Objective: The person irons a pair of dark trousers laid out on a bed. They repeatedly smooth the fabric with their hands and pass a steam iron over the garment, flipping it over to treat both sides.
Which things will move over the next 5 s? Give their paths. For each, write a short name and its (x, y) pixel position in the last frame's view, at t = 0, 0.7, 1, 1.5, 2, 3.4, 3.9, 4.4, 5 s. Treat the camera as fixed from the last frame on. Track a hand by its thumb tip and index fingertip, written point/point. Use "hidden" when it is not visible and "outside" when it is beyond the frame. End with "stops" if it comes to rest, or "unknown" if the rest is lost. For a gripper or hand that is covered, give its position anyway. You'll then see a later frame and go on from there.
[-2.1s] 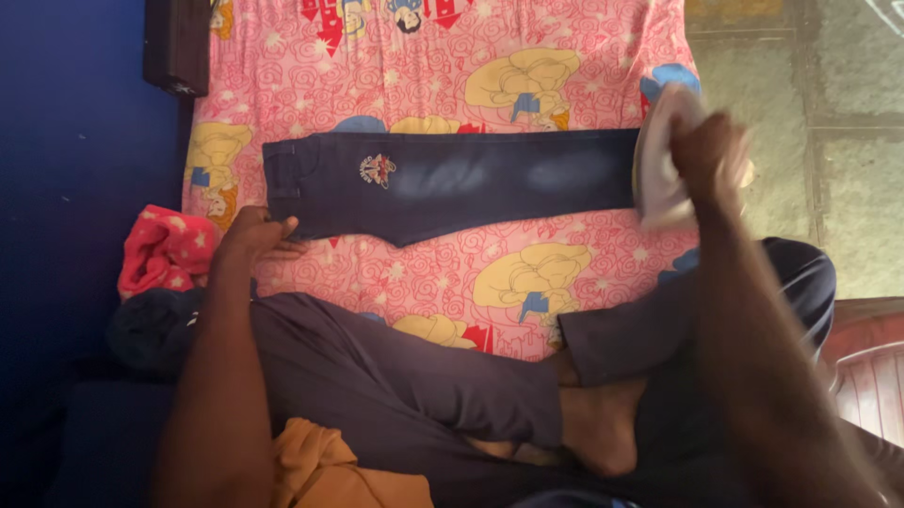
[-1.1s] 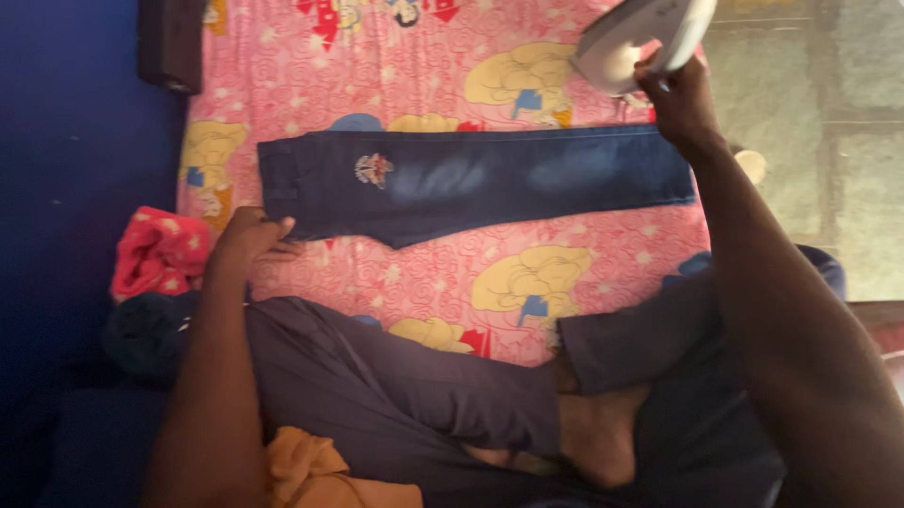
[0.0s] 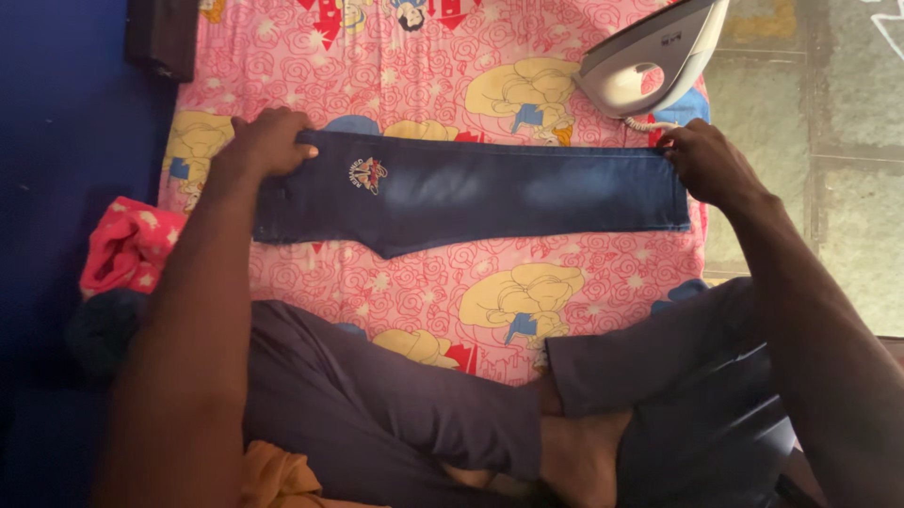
dark blue jeans: (466, 190) (495, 115) (472, 175) (469, 180) (468, 179) (472, 200) stops
left hand: (313, 155)/(310, 130) (278, 130)/(273, 111) (313, 218)/(326, 186) (307, 203)/(325, 190) (311, 224)/(315, 199) outside/(546, 485) (411, 363)/(375, 331) (439, 232)/(418, 209) (432, 260)/(426, 233)
right hand: (666, 155)/(659, 146) (738, 142)/(733, 129) (681, 205)/(672, 193) (675, 217)/(669, 206) (687, 222)/(667, 203) (587, 365)/(591, 354) (564, 351)/(574, 341) (697, 155)/(700, 145) (650, 112)/(668, 87)

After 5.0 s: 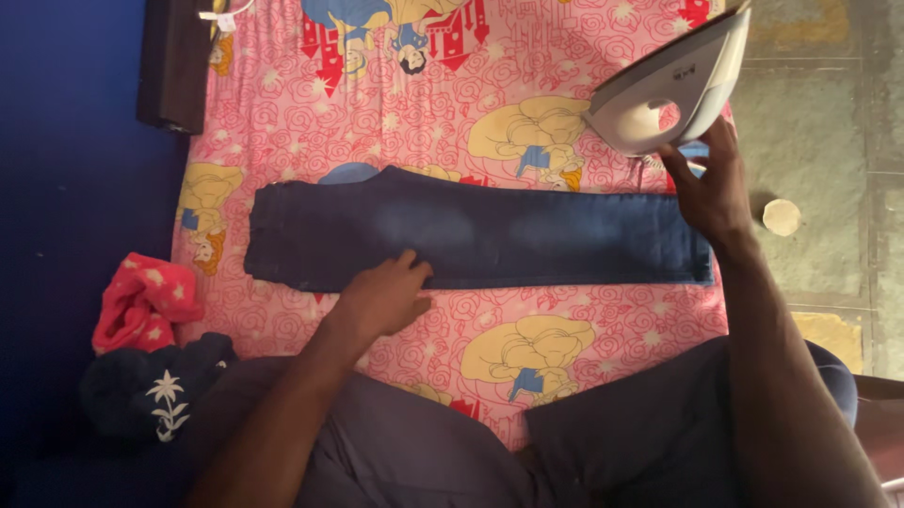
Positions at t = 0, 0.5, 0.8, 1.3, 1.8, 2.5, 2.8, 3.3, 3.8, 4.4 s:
white and grey steam iron: (670, 87) (794, 127) (646, 261) (661, 236) (671, 235) (653, 270) (654, 249) (623, 259) (602, 290) (589, 301)
right hand: (661, 149)/(681, 121) (767, 159)/(786, 147) (642, 222)/(672, 240) (654, 187)/(673, 214) (671, 187)/(701, 208) (656, 218)/(691, 236) (654, 206)/(664, 235) (616, 215)/(625, 245) (592, 254)/(602, 282) (576, 265)/(588, 292)

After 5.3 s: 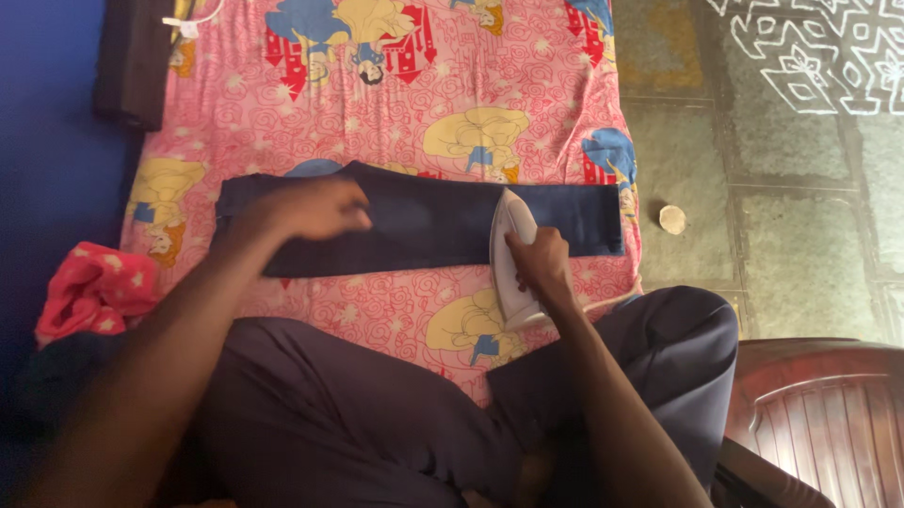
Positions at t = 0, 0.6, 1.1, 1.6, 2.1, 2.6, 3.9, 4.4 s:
white and grey steam iron: (520, 261) (507, 236) (488, 228) (473, 264) (466, 238) (464, 226) (423, 277) (398, 251)
left hand: (365, 224)/(362, 202) (278, 189)/(257, 172) (271, 191)/(257, 169) (265, 182)/(240, 164) (257, 184)/(222, 153) (263, 189)/(194, 171) (252, 257)/(243, 256) (255, 257)/(240, 267)
right hand: (507, 231)/(520, 256) (496, 210)/(506, 232) (476, 194)/(489, 216) (457, 236)/(476, 258) (450, 209)/(468, 234) (445, 187)/(459, 217) (406, 266)/(426, 271) (368, 225)/(397, 234)

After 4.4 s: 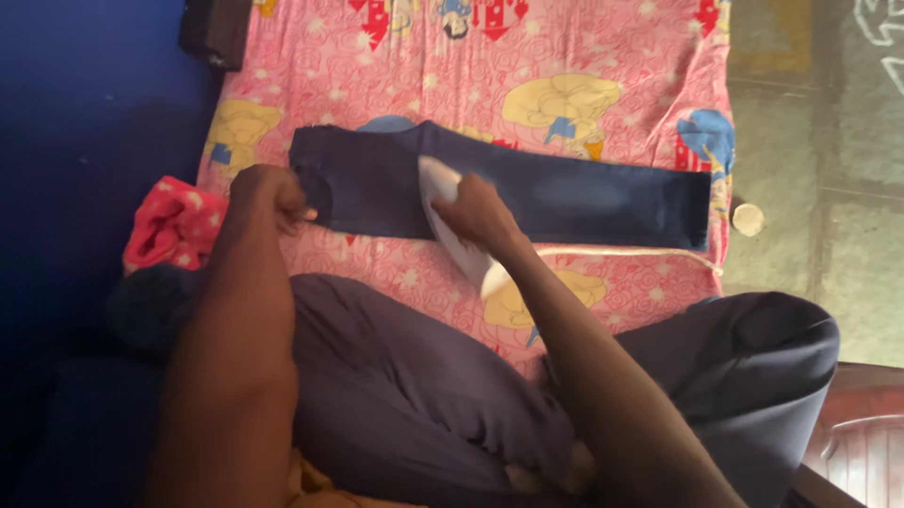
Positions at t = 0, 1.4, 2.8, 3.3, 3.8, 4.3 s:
white and grey steam iron: (460, 226) (406, 209) (413, 219) (501, 248) (558, 266) (572, 259)
left hand: (316, 212)/(300, 220) (312, 210)/(301, 212) (313, 206)/(293, 211) (318, 208)/(291, 198) (293, 179)/(269, 162) (521, 220)/(529, 175)
right hand: (436, 195)/(462, 209) (377, 180)/(409, 193) (382, 187)/(413, 200) (488, 220)/(504, 239) (547, 229)/(562, 258) (562, 223)/(573, 251)

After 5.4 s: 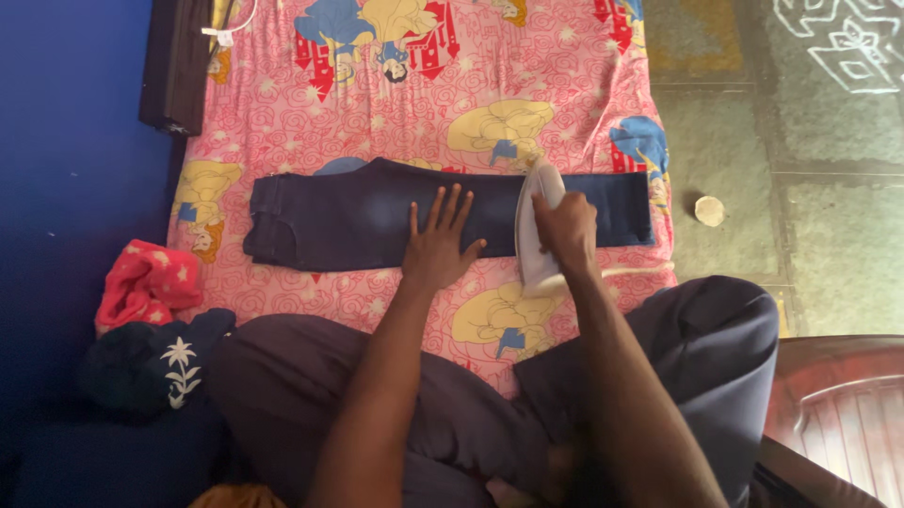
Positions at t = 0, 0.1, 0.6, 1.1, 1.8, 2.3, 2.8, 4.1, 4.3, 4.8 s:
white and grey steam iron: (544, 227) (547, 224) (577, 237) (606, 231) (612, 235) (634, 194) (636, 207) (618, 197) (596, 232) (584, 205)
left hand: (484, 244)/(467, 191) (484, 246)/(467, 193) (485, 244)/(466, 190) (485, 244)/(466, 191) (483, 242)/(465, 190) (481, 244)/(463, 192) (477, 245)/(461, 191) (322, 263)/(310, 176) stops
right hand: (533, 192)/(548, 222) (536, 188)/(550, 218) (567, 200)/(581, 230) (597, 193)/(608, 225) (599, 200)/(618, 222) (628, 152)/(637, 182) (627, 169)/(639, 199) (611, 152)/(619, 181) (589, 190)/(601, 220) (576, 157)/(589, 188)

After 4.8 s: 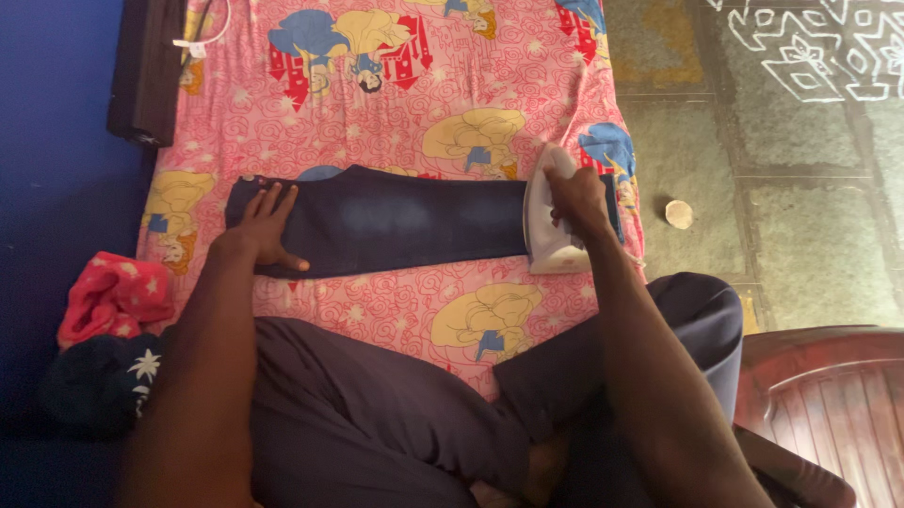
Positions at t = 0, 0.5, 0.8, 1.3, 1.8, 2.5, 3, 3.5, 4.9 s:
dark blue jeans: (422, 223) (422, 223) (422, 223) (422, 223) (422, 223) (429, 221) (429, 181) (433, 181) (418, 202)
white and grey steam iron: (555, 212) (549, 228) (616, 159) (522, 75) (538, 76) stops
left hand: (299, 275)/(290, 190) (310, 233)/(288, 191) (308, 228)/(287, 193) (308, 226)/(285, 188) (303, 210)/(284, 169) (271, 207)/(265, 194) (275, 190)/(268, 158) (285, 196)/(280, 177) (271, 252)/(267, 247)
right hand: (545, 168)/(560, 197) (541, 190)/(557, 220) (607, 148)/(639, 156) (535, 104)/(539, 84) (581, 145)/(585, 126) (602, 188)/(599, 174) (609, 155)/(600, 141) (608, 138)/(605, 125) (569, 194)/(562, 174)

